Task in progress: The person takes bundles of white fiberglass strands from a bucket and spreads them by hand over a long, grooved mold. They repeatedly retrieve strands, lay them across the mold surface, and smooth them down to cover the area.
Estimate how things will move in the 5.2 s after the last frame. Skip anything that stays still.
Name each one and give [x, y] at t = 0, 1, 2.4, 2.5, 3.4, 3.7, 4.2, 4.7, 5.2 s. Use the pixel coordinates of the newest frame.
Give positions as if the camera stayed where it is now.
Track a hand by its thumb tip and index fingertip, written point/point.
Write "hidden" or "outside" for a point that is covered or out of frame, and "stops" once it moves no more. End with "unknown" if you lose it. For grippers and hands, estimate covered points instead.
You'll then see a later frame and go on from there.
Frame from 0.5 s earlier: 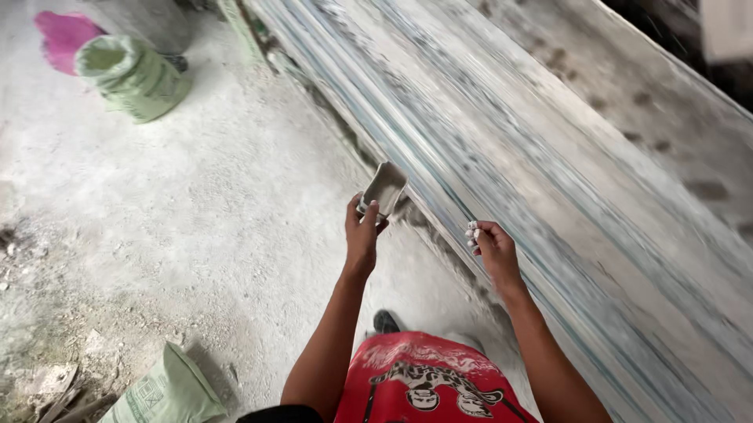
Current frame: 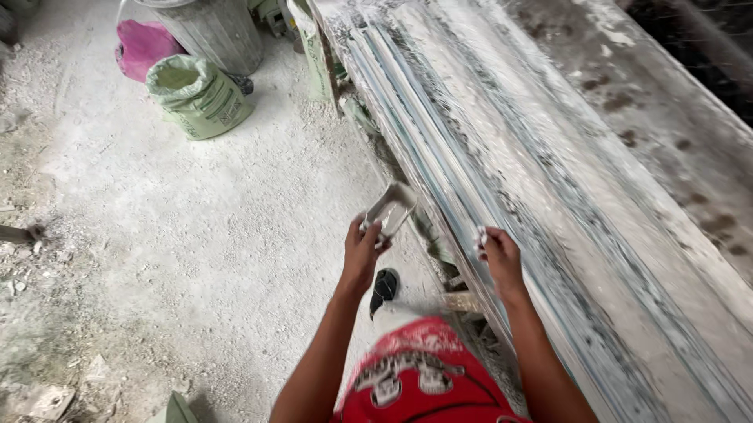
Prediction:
small rectangular plastic scoop: [389, 211] outside outside [455, 2] [498, 49] [556, 116] [722, 313] outside outside
left hand: [378, 224]/[371, 214] outside outside outside [496, 44]/[503, 34] [558, 111]/[566, 97] [722, 314]/[734, 295] outside outside
right hand: [482, 225]/[475, 221] [444, 93]/[443, 91] [465, 148]/[467, 147] [462, 157]/[464, 156] [469, 236]/[471, 233] [498, 346]/[503, 343] outside outside outside

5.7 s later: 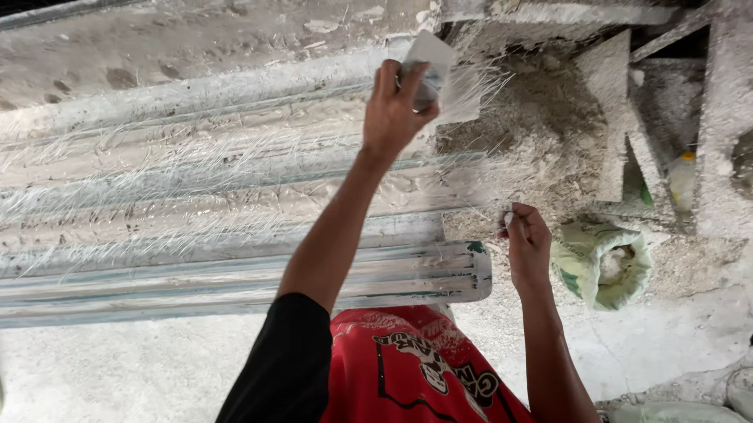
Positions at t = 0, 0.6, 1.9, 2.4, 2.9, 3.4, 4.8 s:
small rectangular plastic scoop: [426, 67] [258, 101] outside outside outside outside hidden
left hand: [438, 100]/[428, 58] [289, 112]/[257, 92] outside outside outside outside outside
right hand: [513, 214]/[508, 207] [473, 183]/[466, 175] outside outside outside outside [67, 161]/[55, 143]

